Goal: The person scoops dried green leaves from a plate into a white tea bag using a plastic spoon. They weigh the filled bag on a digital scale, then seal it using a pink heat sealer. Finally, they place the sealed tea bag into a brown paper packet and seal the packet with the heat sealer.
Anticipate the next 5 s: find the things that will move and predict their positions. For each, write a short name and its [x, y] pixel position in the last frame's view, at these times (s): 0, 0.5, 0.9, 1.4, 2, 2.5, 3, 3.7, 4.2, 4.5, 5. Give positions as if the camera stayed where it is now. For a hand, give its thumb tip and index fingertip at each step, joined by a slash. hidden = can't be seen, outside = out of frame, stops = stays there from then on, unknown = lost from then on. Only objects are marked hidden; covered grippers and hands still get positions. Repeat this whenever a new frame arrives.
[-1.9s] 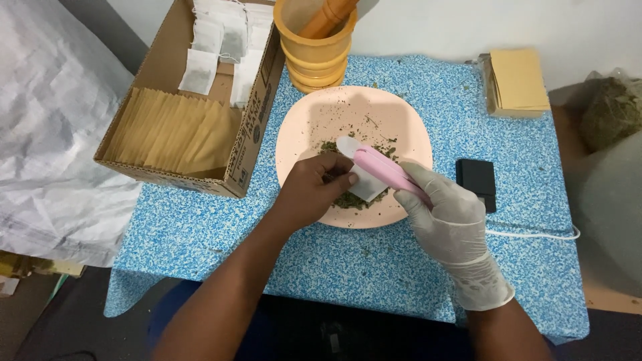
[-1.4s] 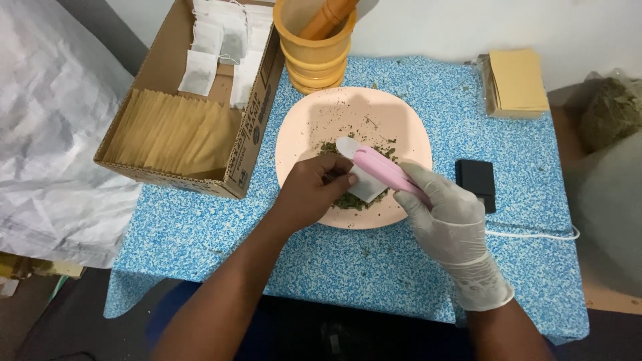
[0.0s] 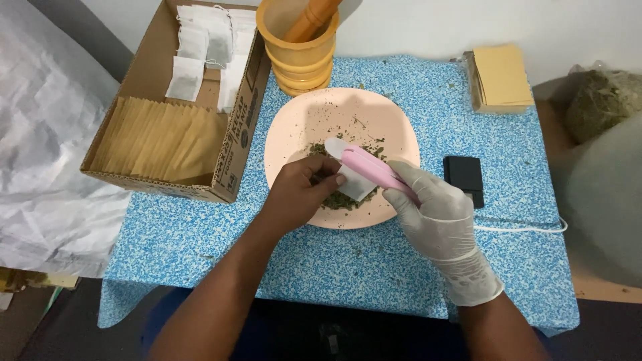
pink heat sealer: [385, 176] [383, 176] [384, 175] [384, 175] [385, 176] [385, 177] [381, 179] [381, 179] [497, 147] [497, 158] [508, 167]
white tea bag: [356, 185] [355, 185] [355, 184] [354, 184] [355, 183] [356, 183] [354, 186] [355, 189] [343, 174] [342, 174] [357, 190]
left hand: [339, 178]/[341, 171] [339, 179]/[340, 169] [339, 179]/[340, 171] [341, 178]/[340, 171] [338, 176]/[340, 170] [342, 177]/[341, 169] [343, 177]/[341, 169] [351, 176]/[348, 173] [332, 169]/[325, 180] [331, 169]/[333, 170] [349, 184]/[353, 179]
right hand: [383, 188]/[395, 161] [384, 188]/[395, 161] [383, 188]/[394, 163] [384, 187]/[395, 162] [384, 186]/[396, 162] [384, 188]/[396, 164] [383, 188]/[392, 164] [382, 190]/[390, 167] [489, 156]/[502, 145] [493, 165]/[505, 166] [368, 191]/[375, 161]

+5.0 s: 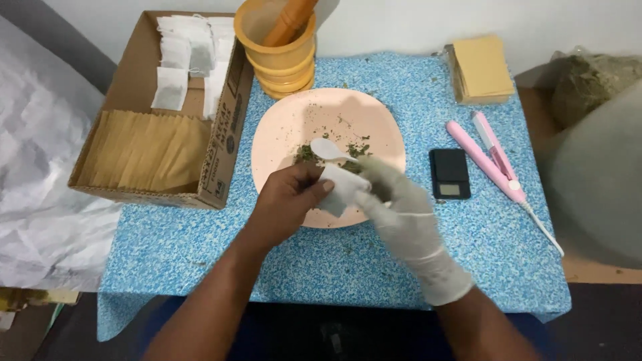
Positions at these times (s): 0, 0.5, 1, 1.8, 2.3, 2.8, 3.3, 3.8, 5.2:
white tea bag: [340, 190] [313, 222] [323, 212] [312, 230] stops
brown paper packet: [483, 67] [483, 67] [483, 67] [483, 67] [477, 62] [378, 144] [347, 169] [342, 166] [351, 155]
left hand: [332, 184]/[336, 178] [307, 212]/[313, 200] [315, 198]/[313, 197] [292, 169]/[287, 167] [279, 169]/[273, 166] [317, 157]/[313, 124] [328, 156]/[333, 140] [339, 154]/[336, 126] [353, 188]/[359, 156]
right hand: [351, 189]/[356, 160] [326, 214]/[323, 191] [524, 95]/[525, 91] [495, 80]/[514, 78] [509, 78]/[515, 64] [415, 136]/[437, 99] [381, 169]/[394, 133] [375, 172]/[391, 141] [366, 173]/[375, 168]

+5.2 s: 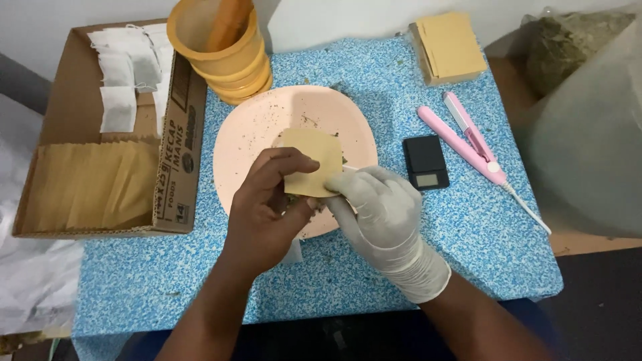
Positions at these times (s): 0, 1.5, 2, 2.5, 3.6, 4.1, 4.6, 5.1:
brown paper packet: [312, 162] [283, 152] [292, 151] [299, 170] [304, 220] [289, 199] [302, 204] [313, 214]
left hand: [314, 201]/[314, 168] [294, 178]/[292, 168] [326, 200]/[331, 199] [290, 192]/[279, 150] [309, 250]/[330, 176] [296, 224]/[303, 160] [304, 234]/[323, 171] [305, 246]/[340, 181]
right hand: [326, 183]/[332, 179] [313, 194]/[310, 182] [312, 192]/[336, 187] [345, 179]/[334, 171] [305, 205]/[317, 212] [319, 194]/[319, 204] [324, 212]/[333, 220] [349, 211]/[357, 232]

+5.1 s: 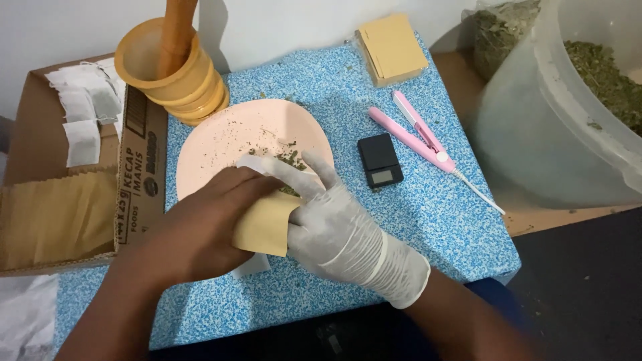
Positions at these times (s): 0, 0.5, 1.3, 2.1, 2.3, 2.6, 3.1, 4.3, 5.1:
white tea bag: [253, 264] [253, 264] [253, 264] [253, 264] [253, 264] [230, 252] [219, 230] [250, 173] [246, 174]
brown paper packet: [264, 223] [265, 232] [191, 227] [193, 228] [195, 229] [195, 228] [190, 218] [236, 200] [236, 197]
left hand: [263, 254]/[288, 188] [273, 255]/[302, 197] [205, 248]/[203, 190] [202, 251]/[204, 191] [204, 253]/[204, 192] [204, 255]/[205, 192] [204, 235]/[193, 184] [249, 209]/[216, 165] [261, 214]/[212, 164]
right hand: [292, 215]/[302, 234] [288, 222]/[311, 240] [249, 234]/[241, 214] [265, 222]/[253, 203] [255, 232]/[252, 210] [258, 222]/[261, 222] [269, 214]/[264, 214] [298, 161]/[303, 160] [286, 175]/[294, 170]

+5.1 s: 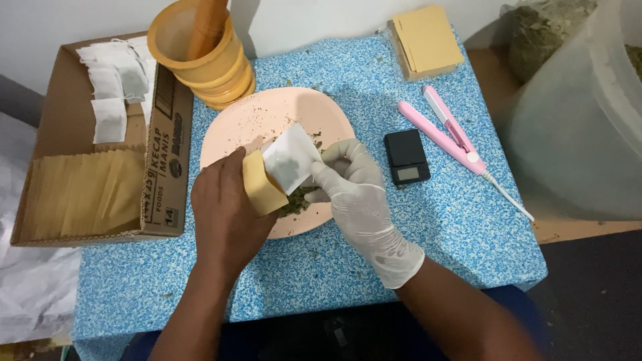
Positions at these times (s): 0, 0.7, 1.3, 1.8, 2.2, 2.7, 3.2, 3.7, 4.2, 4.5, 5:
white tea bag: [291, 158] [297, 162] [290, 166] [288, 174] [286, 175] [285, 182] hidden hidden hidden hidden hidden
brown paper packet: [262, 183] [268, 186] [268, 185] [273, 187] [276, 187] [278, 189] [276, 190] [276, 195] [275, 211] [277, 216] [280, 217]
left hand: [284, 203]/[241, 149] [298, 202]/[252, 152] [290, 203]/[246, 152] [292, 203]/[251, 154] [293, 199]/[256, 153] [282, 200]/[259, 155] [282, 207]/[259, 153] [278, 220]/[270, 157] [272, 232]/[293, 174] [282, 237]/[298, 177] [279, 236]/[301, 186]
right hand: [315, 164]/[323, 160] [306, 173]/[321, 157] [292, 184]/[301, 165] [293, 179]/[295, 171] [294, 180]/[297, 172] [294, 183]/[293, 174] [301, 178]/[281, 175] [310, 184]/[275, 187] [285, 199]/[301, 214] [285, 197]/[302, 213] [281, 199]/[290, 205]

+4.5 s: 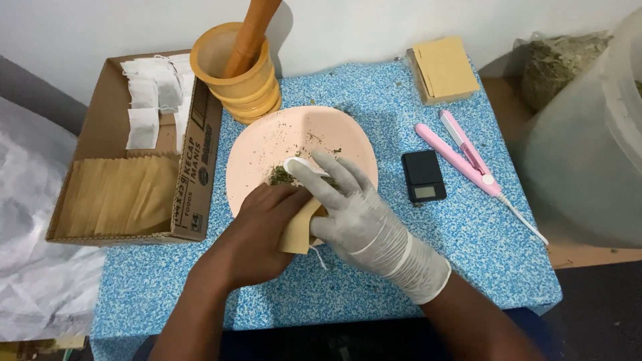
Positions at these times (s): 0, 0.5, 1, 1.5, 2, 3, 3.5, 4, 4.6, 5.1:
brown paper packet: [299, 226] [302, 226] [304, 231] [293, 220] [294, 217] [315, 234] [302, 220] [302, 197] [313, 210] [303, 208]
left hand: [302, 247]/[320, 190] [299, 246]/[323, 199] [296, 246]/[326, 200] [283, 244]/[310, 184] [287, 240]/[307, 180] [304, 257]/[330, 198] [303, 243]/[320, 181] [327, 227]/[278, 153] [310, 207]/[308, 192] [289, 198]/[297, 193]
right hand: [309, 208]/[324, 224] [304, 210]/[313, 216] [308, 213]/[320, 226] [338, 197]/[312, 214] [308, 233]/[311, 224] [336, 222]/[307, 173] [335, 210]/[326, 210] [308, 218]/[308, 178] [337, 192]/[337, 159] [395, 152]/[396, 123]

